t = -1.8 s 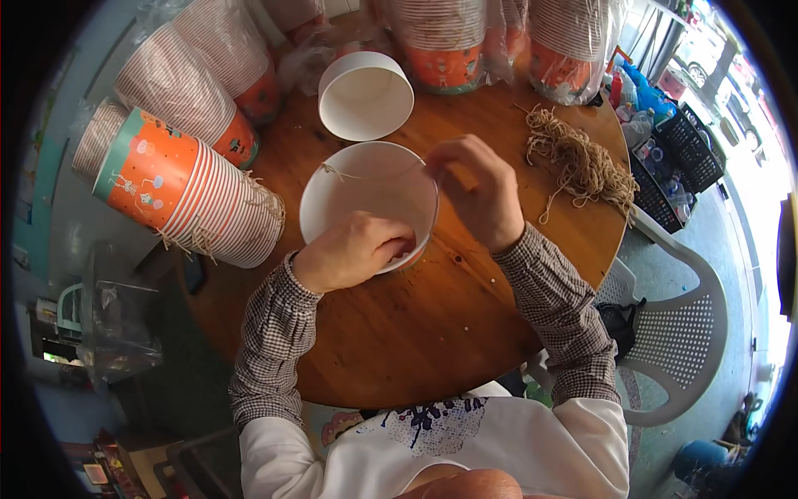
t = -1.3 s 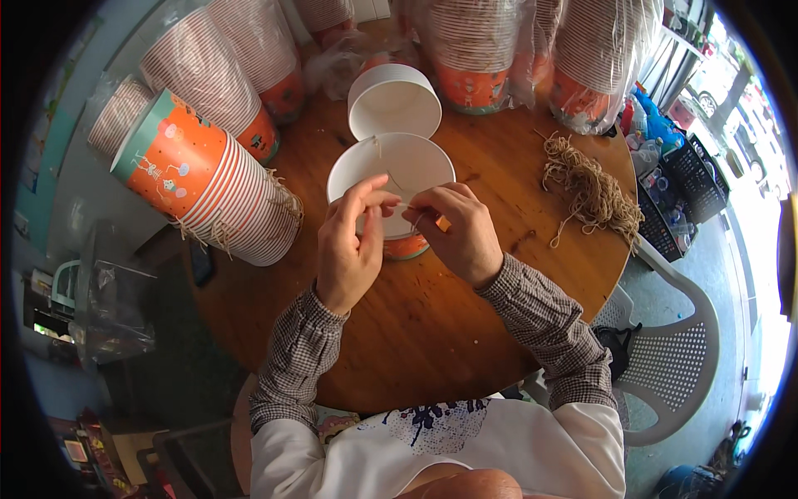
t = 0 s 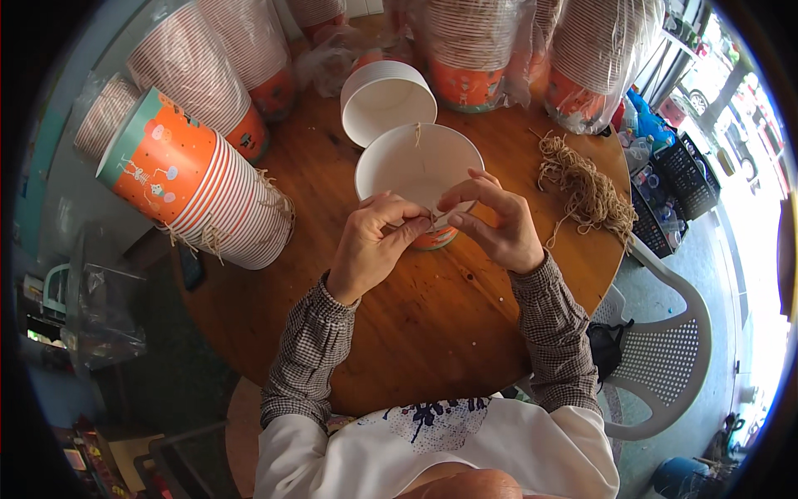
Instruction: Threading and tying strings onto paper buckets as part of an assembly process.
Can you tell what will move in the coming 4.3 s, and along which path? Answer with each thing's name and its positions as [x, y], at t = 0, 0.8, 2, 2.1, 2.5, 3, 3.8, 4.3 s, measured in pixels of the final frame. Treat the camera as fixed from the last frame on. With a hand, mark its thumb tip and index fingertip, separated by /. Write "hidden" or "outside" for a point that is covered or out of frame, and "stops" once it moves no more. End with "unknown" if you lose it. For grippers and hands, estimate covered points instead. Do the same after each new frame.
orange paper bucket: [419, 181] [411, 191] [412, 196] [412, 196] [414, 195] [417, 199] stops
piece of twine: [436, 217] [423, 188] [429, 190] [429, 190] [429, 189] [430, 193] [431, 210] [434, 180]
left hand: [426, 223]/[427, 218] [415, 227]/[421, 223] [405, 218]/[404, 211] [406, 220]/[405, 212] [405, 221]/[411, 217] [408, 222]/[414, 220] [412, 245]/[411, 242] [420, 225]/[421, 219]
right hand: [458, 212]/[451, 206] [424, 242]/[421, 228] [425, 228]/[427, 221] [425, 227]/[427, 219] [431, 221]/[427, 213] [427, 227]/[426, 221] [447, 205]/[450, 200] [443, 220]/[444, 214]

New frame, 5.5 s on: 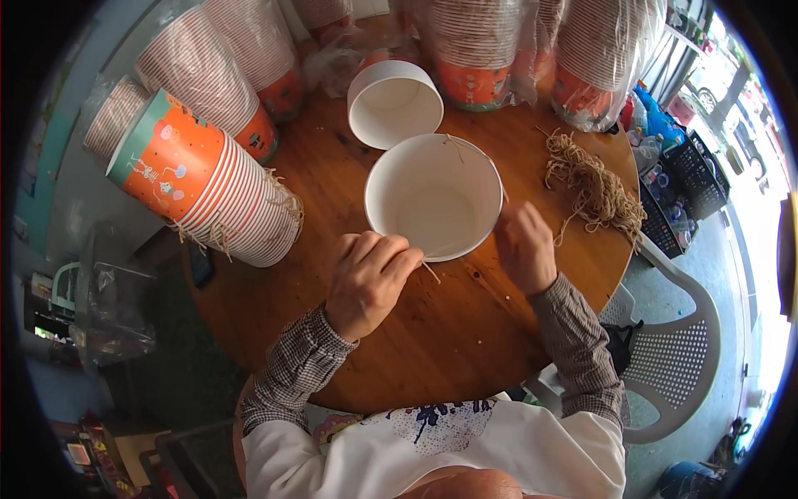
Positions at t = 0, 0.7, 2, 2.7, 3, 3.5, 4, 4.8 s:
orange paper bucket: [434, 197] [133, 81] [166, 154] stops
bundle of twine strings: [594, 187] [594, 187] [594, 187] [594, 187] [594, 187] [574, 165] [583, 155] [583, 155]
piece of twine: hidden hidden hidden hidden [512, 210] [494, 200] [502, 200] [482, 208]
left hand: [414, 261]/[419, 249] [101, 158]/[108, 147] [209, 192]/[187, 170] [430, 238]/[432, 226] [461, 238]/[465, 222] [434, 221]/[444, 233] [419, 223]/[423, 229] [421, 221]/[427, 213]
right hand: [500, 224]/[501, 215] [498, 250]/[489, 223] [549, 198]/[549, 185] [537, 224]/[540, 215] [466, 232]/[471, 221] [574, 201]/[567, 182] [440, 226]/[436, 215] [427, 233]/[428, 223]

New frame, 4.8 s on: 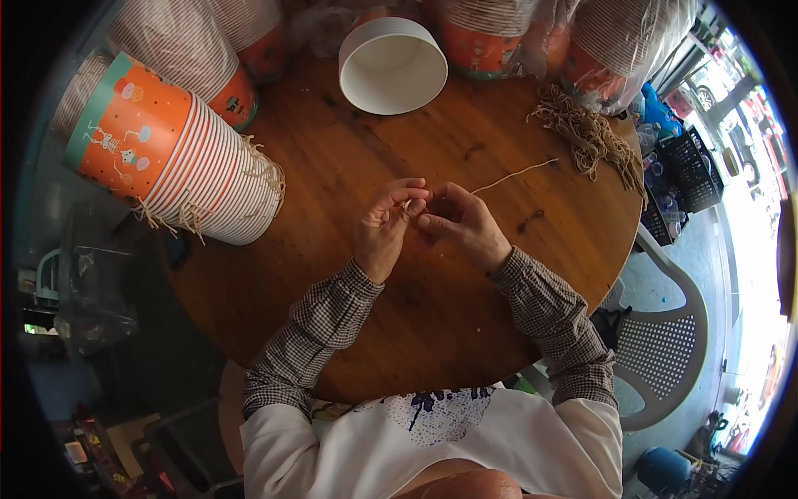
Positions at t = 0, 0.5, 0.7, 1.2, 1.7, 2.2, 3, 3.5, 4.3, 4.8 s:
orange paper bucket: [393, 72] [393, 72] [393, 72] [393, 72] [380, 85] [386, 89] [391, 79] [404, 89] [366, 175] [415, 170]
short stack of paper buckets: [390, 45] [390, 45] [390, 45] [390, 45] [385, 57] [393, 57] [394, 41] [396, 65] stops
piece of twine: [489, 186] [489, 187] [489, 187] [472, 196] [474, 192] [508, 163] [465, 152] [474, 147] [483, 151] [504, 166]
left hand: [419, 197]/[426, 188] [417, 197]/[418, 216] [424, 200]/[416, 212] [439, 162]/[430, 134] [404, 133]/[399, 111] [343, 99]/[326, 94] [354, 104]/[344, 101] [355, 121]/[343, 109] [372, 226]/[344, 202] [400, 232]/[395, 216]
right hand: [425, 211]/[426, 198] [436, 216]/[440, 217] [435, 215]/[438, 213] [473, 181]/[473, 180] [476, 159]/[479, 157] [440, 111]/[442, 106] [443, 100]/[441, 96] [472, 98]/[464, 95] [481, 165]/[477, 167] [437, 217]/[440, 211]

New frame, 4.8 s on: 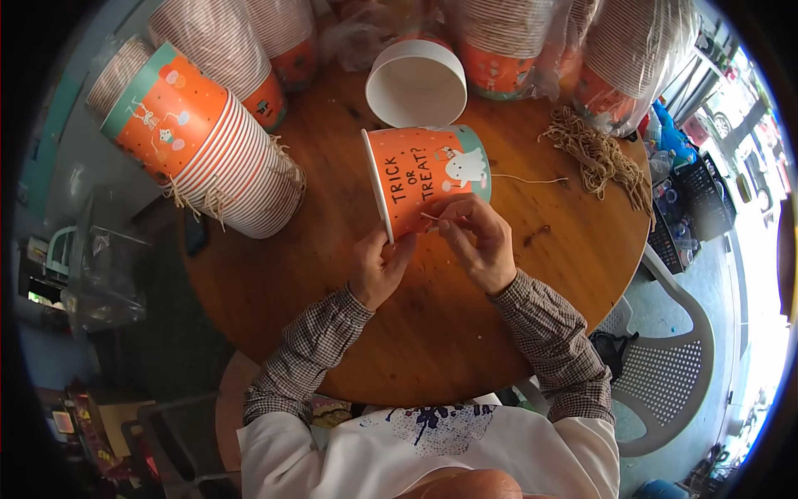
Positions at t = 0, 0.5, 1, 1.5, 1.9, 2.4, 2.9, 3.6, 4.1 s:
orange paper bucket: [426, 178] [434, 176] [446, 172] [427, 174] [423, 175] [426, 179] [419, 180] [346, 242] [328, 216]
piece of twine: [509, 177] [514, 181] [520, 185] [509, 186] [506, 186] [508, 186] [506, 186] [480, 209] [475, 228]
left hand: [410, 237]/[407, 222] [410, 242]/[408, 226] [405, 229]/[403, 221] [418, 239]/[415, 229] [418, 243]/[418, 229] [424, 249]/[428, 233] [410, 233]/[425, 220] [424, 289]/[428, 286] [364, 225]/[363, 208]
right hand: [445, 223]/[448, 217] [438, 227]/[441, 221] [433, 234]/[437, 228] [437, 230]/[441, 224] [435, 230]/[440, 224] [431, 233]/[437, 226] [430, 236]/[435, 226] [423, 244]/[422, 231] [414, 274]/[405, 264]

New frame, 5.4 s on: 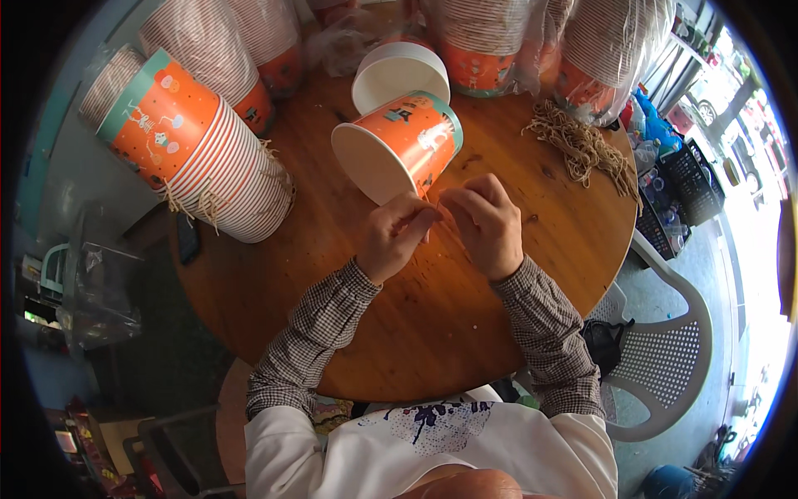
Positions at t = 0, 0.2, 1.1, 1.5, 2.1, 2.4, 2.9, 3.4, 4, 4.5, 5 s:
orange paper bucket: [399, 146] [410, 149] [404, 143] [415, 153] [413, 149] [410, 148] [408, 146] [405, 147] [413, 151] stops
piece of twine: [435, 210] [446, 217] [443, 211] [441, 226] [435, 219] [436, 207] [433, 210] [431, 219] [431, 223] [445, 222] [447, 223]
left hand: [434, 211]/[437, 213] [422, 199]/[430, 208] [426, 200]/[428, 201] [427, 202]/[442, 204] [429, 202]/[437, 200] [429, 202]/[433, 199] [426, 206]/[429, 196] [423, 213]/[430, 214] [423, 202]/[433, 203] [436, 214]/[440, 210] [444, 222]/[450, 212]
right hand: [455, 206]/[447, 197] [458, 191]/[459, 176] [464, 196]/[465, 189] [442, 221]/[441, 209] [443, 207]/[439, 199] [441, 211]/[443, 202] [438, 217]/[441, 206] [440, 219]/[442, 208] [443, 214]/[442, 203] [458, 200]/[459, 195] [457, 198]/[458, 192]

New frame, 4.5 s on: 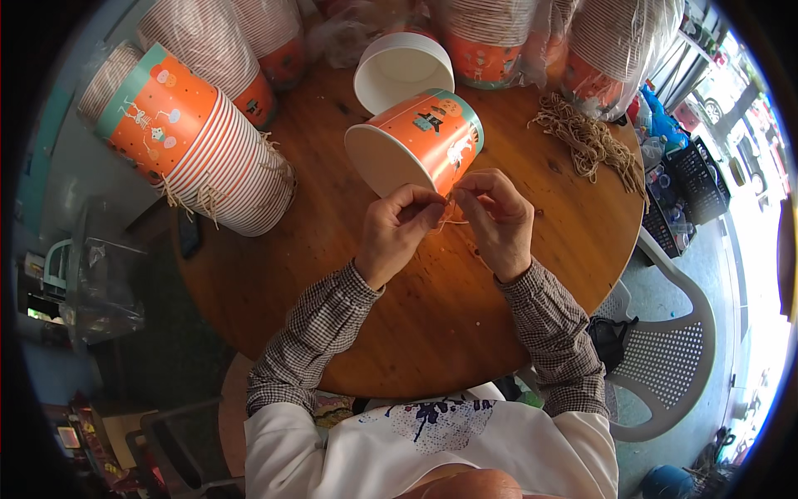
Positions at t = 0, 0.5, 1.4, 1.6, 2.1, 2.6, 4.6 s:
orange paper bucket: [415, 145] [412, 144] [431, 152] [433, 142] [409, 191] [410, 247] [410, 247]
piece of twine: [449, 216] [451, 217] [465, 246] [481, 217] [484, 149] [453, 199] [470, 196]
left hand: [440, 208]/[444, 204] [448, 217]/[454, 205] [431, 208]/[437, 198] [419, 209]/[431, 197] [333, 198]/[343, 209] [426, 222]/[413, 205] [474, 179]/[468, 172]
right hand: [462, 193]/[463, 188] [461, 191]/[462, 185] [503, 269]/[486, 276] [557, 240]/[532, 251] [573, 171]/[550, 117] [520, 192]/[496, 151] [491, 186]/[489, 178]

